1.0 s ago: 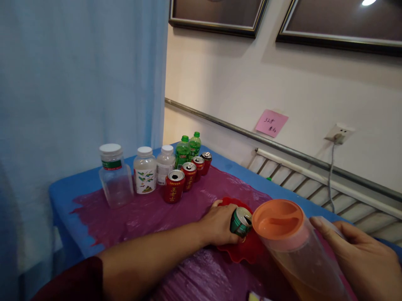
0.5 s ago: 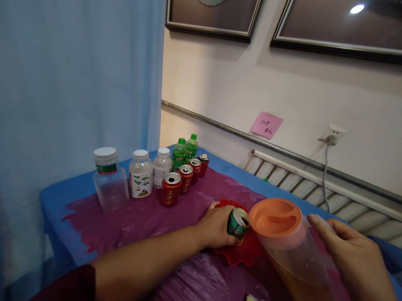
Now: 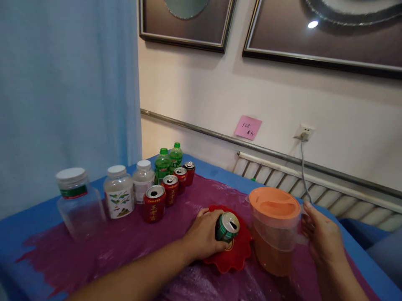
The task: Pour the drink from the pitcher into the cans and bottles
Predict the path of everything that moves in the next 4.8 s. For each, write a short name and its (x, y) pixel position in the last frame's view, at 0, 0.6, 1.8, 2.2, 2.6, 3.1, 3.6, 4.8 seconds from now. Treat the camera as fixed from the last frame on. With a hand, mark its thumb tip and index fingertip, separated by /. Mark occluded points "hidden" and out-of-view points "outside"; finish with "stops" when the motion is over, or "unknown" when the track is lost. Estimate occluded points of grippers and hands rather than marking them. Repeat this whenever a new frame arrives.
clear pitcher with orange lid: (275, 230) (289, 230) stops
left hand: (229, 250)/(229, 221) (225, 245)/(230, 218) (224, 239)/(231, 214) (225, 239)/(233, 215) (224, 238)/(232, 214) (229, 240)/(233, 213) stops
right hand: (304, 204)/(311, 224) (324, 211)/(319, 216) (354, 267)/(344, 262) (317, 265)/(316, 268) (311, 263)/(311, 267) (304, 261)/(303, 266) (296, 262)/(293, 264) (293, 262)/(289, 265)

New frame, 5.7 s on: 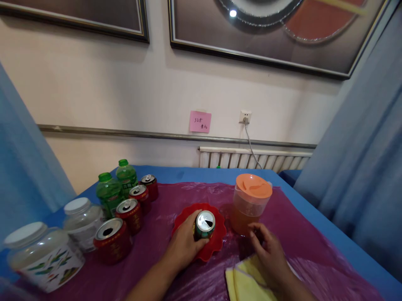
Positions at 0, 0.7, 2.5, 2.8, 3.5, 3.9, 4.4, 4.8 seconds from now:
green can: (204, 226) (208, 227) (276, 189) stops
red can with gold lettering: (113, 241) (113, 241) (113, 241) (113, 241) (113, 241) (113, 241) (111, 242) (121, 237)
right hand: (250, 233)/(247, 230) (208, 242)/(212, 208) (288, 184)/(291, 184) (246, 253)/(242, 242) unknown

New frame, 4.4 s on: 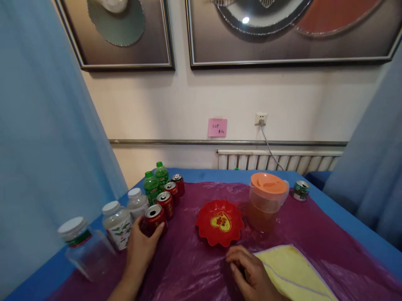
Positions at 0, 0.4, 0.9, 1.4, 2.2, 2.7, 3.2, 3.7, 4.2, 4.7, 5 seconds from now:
clear pitcher with orange lid: (266, 202) (266, 202) (266, 202) (266, 202) (263, 198) (253, 193) (253, 199) (249, 203) (247, 203) stops
red can with gold lettering: (156, 219) (161, 216) (210, 217) (232, 213) (220, 209) (219, 209) (222, 211) stops
left hand: (162, 220)/(145, 214) (168, 217)/(155, 212) (217, 224)/(204, 203) (231, 224)/(228, 201) (220, 220)/(216, 202) (219, 220)/(216, 203) (221, 223)/(217, 204) stops
right hand: (235, 267)/(227, 266) (234, 270)/(227, 268) (226, 253)/(228, 222) (237, 224)/(237, 202) (281, 177)/(273, 183) (265, 168)/(275, 181) (258, 171)/(274, 182) (251, 176)/(270, 183) (248, 176)/(266, 184) stops

